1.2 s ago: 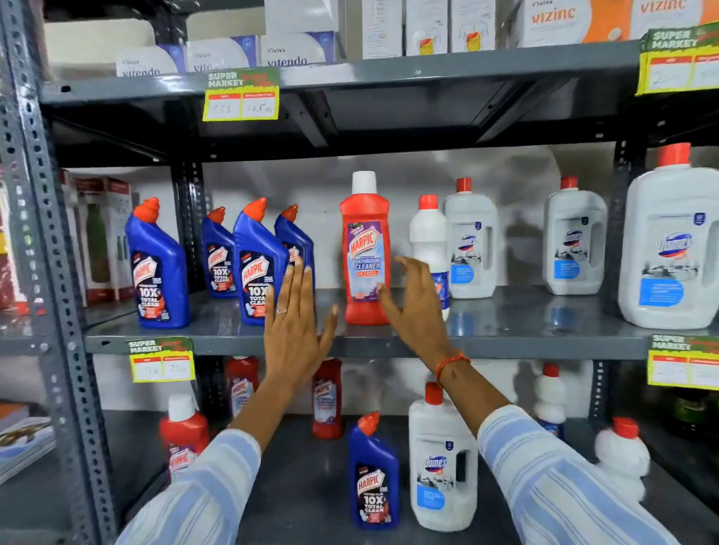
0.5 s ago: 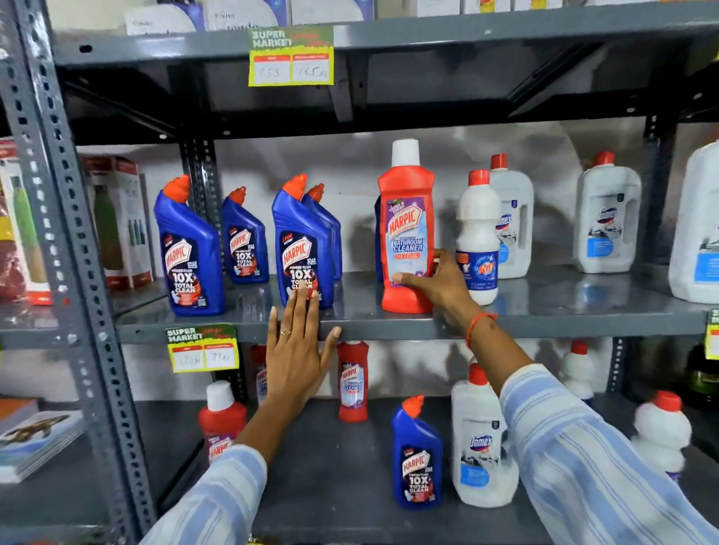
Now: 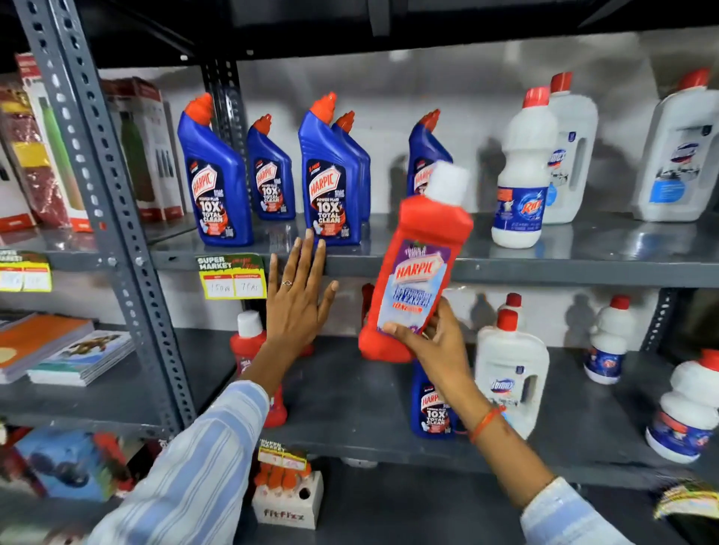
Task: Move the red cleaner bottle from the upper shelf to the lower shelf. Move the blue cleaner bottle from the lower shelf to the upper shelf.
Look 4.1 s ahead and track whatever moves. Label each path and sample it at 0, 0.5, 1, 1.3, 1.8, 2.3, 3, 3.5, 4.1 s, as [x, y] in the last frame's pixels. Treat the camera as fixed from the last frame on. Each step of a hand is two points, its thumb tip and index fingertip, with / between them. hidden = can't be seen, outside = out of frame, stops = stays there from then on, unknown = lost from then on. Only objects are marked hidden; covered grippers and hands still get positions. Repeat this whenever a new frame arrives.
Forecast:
red Harpic cleaner bottle: [416, 270] [374, 373] stops
left hand: [333, 278]/[317, 241] [328, 282]/[314, 245] [329, 282]/[314, 246] [329, 282]/[314, 245] [342, 282]/[314, 245] [351, 278]/[335, 240] [353, 278]/[336, 240] [353, 278]/[335, 240] [396, 283]/[376, 241]
right hand: [387, 331]/[409, 300] [363, 414]/[379, 391] [361, 413]/[376, 389] [360, 412]/[375, 386] [381, 420]/[401, 398] [370, 424]/[407, 397] [350, 405]/[379, 390] [351, 410]/[379, 391] [406, 404]/[462, 389]

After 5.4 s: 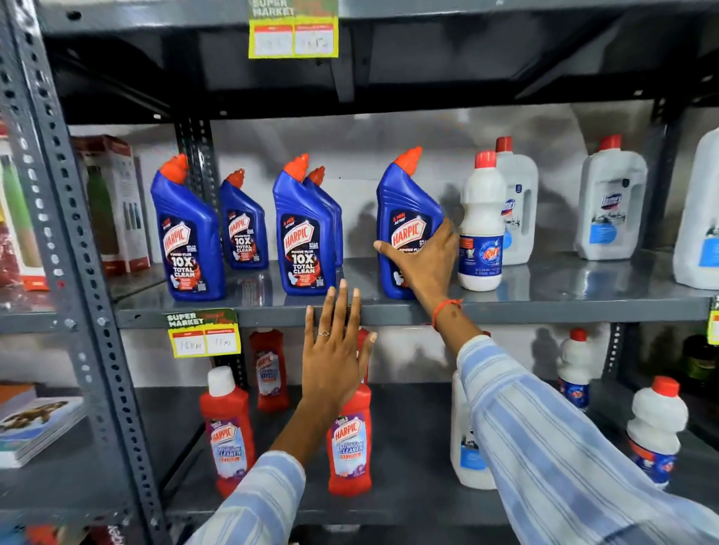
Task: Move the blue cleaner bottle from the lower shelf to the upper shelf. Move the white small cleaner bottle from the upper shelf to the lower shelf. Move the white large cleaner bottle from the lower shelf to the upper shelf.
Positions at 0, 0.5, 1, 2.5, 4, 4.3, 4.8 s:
small white Rin bottle: [482, 222] [482, 222] [478, 223] [545, 427] [569, 432] stops
large white Domex bottle: [470, 427] [470, 427] [470, 427] [470, 427] [483, 428] [516, 408] [632, 249]
left hand: [369, 332]/[351, 290] [377, 327]/[353, 290] [480, 308]/[452, 270] [495, 314]/[469, 279] [503, 320]/[472, 281] [496, 314]/[473, 283] [489, 321]/[471, 285]
right hand: [375, 240]/[440, 218] [376, 244]/[445, 221] [468, 267]/[500, 242] [524, 469]/[545, 441] [455, 430]/[479, 416] [485, 414]/[517, 394] [595, 254]/[617, 239]

